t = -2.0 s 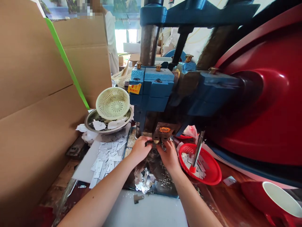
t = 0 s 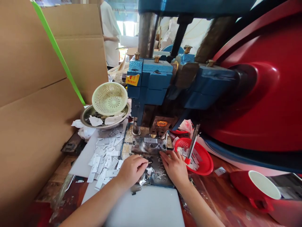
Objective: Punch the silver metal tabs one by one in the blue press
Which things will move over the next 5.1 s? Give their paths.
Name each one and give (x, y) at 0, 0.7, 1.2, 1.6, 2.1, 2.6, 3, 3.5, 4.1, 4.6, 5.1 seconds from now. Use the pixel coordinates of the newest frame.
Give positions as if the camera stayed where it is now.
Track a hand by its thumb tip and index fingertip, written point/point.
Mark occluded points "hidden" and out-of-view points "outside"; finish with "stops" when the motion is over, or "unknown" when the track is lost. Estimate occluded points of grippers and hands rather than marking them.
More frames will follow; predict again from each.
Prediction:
silver metal tab: (151, 141) (151, 141) (151, 141) (149, 140) (150, 140) (150, 140) (148, 140) (150, 139) (151, 139) (153, 140) (179, 156)
left hand: (147, 163)/(149, 163) (145, 161)/(149, 161) (143, 158)/(147, 156) (141, 147)/(144, 145) (141, 140)/(143, 139) (140, 141)/(142, 140) (139, 141)/(141, 139) (143, 139)/(146, 138) (147, 137)/(149, 136) (144, 135)/(145, 133) (124, 145)/(127, 144)
right hand: (163, 156)/(159, 152) (161, 153)/(159, 153) (167, 146)/(164, 147) (152, 139)/(150, 140) (153, 143)/(150, 139) (149, 147)/(147, 146) (156, 139)/(154, 139) (152, 143)/(150, 140) (155, 144)/(152, 140) (161, 145)/(158, 141) (189, 159)/(182, 151)

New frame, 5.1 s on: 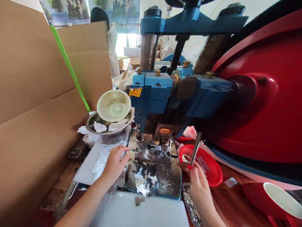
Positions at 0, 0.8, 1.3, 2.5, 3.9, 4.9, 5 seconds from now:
silver metal tab: hidden hidden (132, 164) (146, 169) (160, 194) (159, 199) (161, 191)
left hand: (127, 153)/(130, 151) (118, 162)/(119, 160) (130, 160)/(131, 160) (142, 161)/(145, 157) (150, 193)/(154, 186) (147, 200)/(153, 199) (143, 192)/(150, 190)
right hand: (194, 168)/(186, 159) (193, 160)/(195, 157) (163, 169)/(160, 172) (151, 164)/(149, 164) (168, 193)/(162, 186) (166, 200)/(162, 198) (174, 192)/(172, 190)

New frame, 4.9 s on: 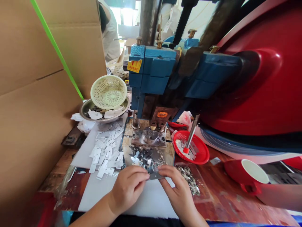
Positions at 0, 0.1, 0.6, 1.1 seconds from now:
silver metal tab: (155, 175) (157, 169) (175, 125) hidden
left hand: (144, 176)/(150, 175) (140, 170)/(147, 169) (133, 169)/(142, 169) (133, 169)/(142, 171)
right hand: (161, 176)/(158, 175) (168, 169)/(166, 168) (180, 124)/(181, 124) unknown

